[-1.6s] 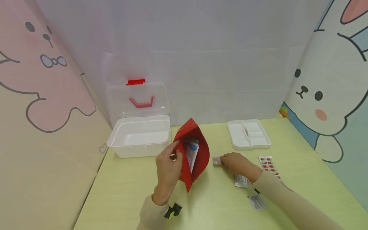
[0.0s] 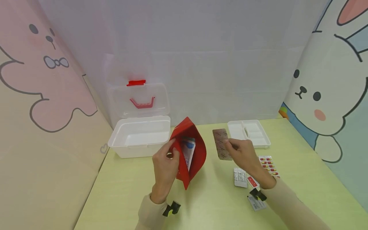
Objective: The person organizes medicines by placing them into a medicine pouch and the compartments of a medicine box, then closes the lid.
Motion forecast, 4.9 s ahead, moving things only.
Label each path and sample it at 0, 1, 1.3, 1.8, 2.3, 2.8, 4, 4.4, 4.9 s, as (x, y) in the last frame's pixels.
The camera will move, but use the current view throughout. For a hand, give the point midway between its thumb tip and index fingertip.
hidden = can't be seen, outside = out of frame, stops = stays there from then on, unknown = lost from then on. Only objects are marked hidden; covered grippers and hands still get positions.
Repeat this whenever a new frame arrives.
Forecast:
blister pack of orange pills: (222, 144) (199, 151) (197, 151) (194, 153) (193, 153) (192, 151) hidden hidden hidden
left hand: (175, 143) (179, 143) (180, 143) (180, 143) (182, 144) (184, 145) (182, 146) (182, 145) (175, 141)
right hand: (228, 148) (205, 156) (203, 156) (195, 156) (193, 156) (194, 155) (197, 154) (201, 149) (207, 161)

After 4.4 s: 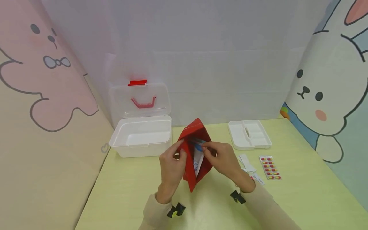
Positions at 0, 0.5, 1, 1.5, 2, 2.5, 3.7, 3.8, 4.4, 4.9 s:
red zippered medicine pouch: (195, 153) (192, 149) (189, 142) (190, 140) (198, 153) (203, 167) (205, 167) (206, 162) (216, 142) (212, 139)
left hand: (183, 145) (176, 141) (171, 135) (172, 133) (181, 141) (189, 151) (192, 156) (189, 154) (182, 158) (177, 150)
right hand: (203, 149) (208, 161) (197, 176) (200, 171) (221, 139) (219, 138) (232, 135) (234, 133) (251, 122) (248, 126)

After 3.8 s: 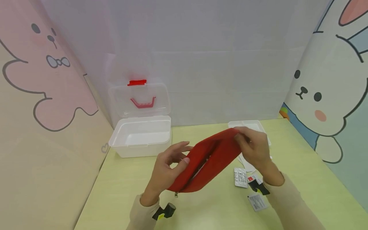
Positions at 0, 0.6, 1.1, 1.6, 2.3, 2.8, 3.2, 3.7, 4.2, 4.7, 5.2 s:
red zippered medicine pouch: (205, 160) (215, 140) (211, 138) (203, 138) (206, 134) (209, 132) (211, 132) (212, 133) (213, 136) (209, 137) (206, 138)
left hand: (187, 153) (181, 156) (176, 148) (170, 143) (183, 143) (188, 147) (189, 147) (190, 147) (190, 148) (184, 148) (179, 148)
right hand: (233, 131) (250, 120) (247, 124) (242, 126) (188, 155) (187, 153) (191, 152) (191, 150) (193, 151) (202, 148) (208, 144)

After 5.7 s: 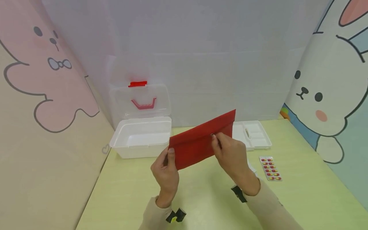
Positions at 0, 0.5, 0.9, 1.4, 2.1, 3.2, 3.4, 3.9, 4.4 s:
red zippered medicine pouch: (201, 140) (197, 141) (193, 143) (190, 145) (186, 143) (169, 133) (161, 131) (147, 124) (138, 117)
left hand: (175, 147) (164, 145) (158, 145) (153, 144) (150, 145) (130, 131) (123, 127) (111, 119) (105, 112)
right hand: (214, 142) (225, 137) (233, 136) (236, 138) (230, 135) (206, 137) (199, 136) (184, 124) (172, 119)

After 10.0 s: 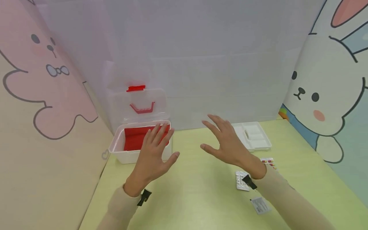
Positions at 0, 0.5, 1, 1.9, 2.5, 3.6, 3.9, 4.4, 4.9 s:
white compartment tray: (251, 136) (251, 136) (251, 136) (251, 136) (249, 136) (247, 132) (245, 128) (238, 124) (223, 127)
left hand: (174, 142) (191, 144) (215, 143) (241, 145) (238, 150) (232, 147) (231, 144) (224, 143) (209, 150)
right hand: (202, 134) (227, 138) (248, 134) (263, 142) (264, 148) (264, 144) (263, 140) (256, 139) (245, 146)

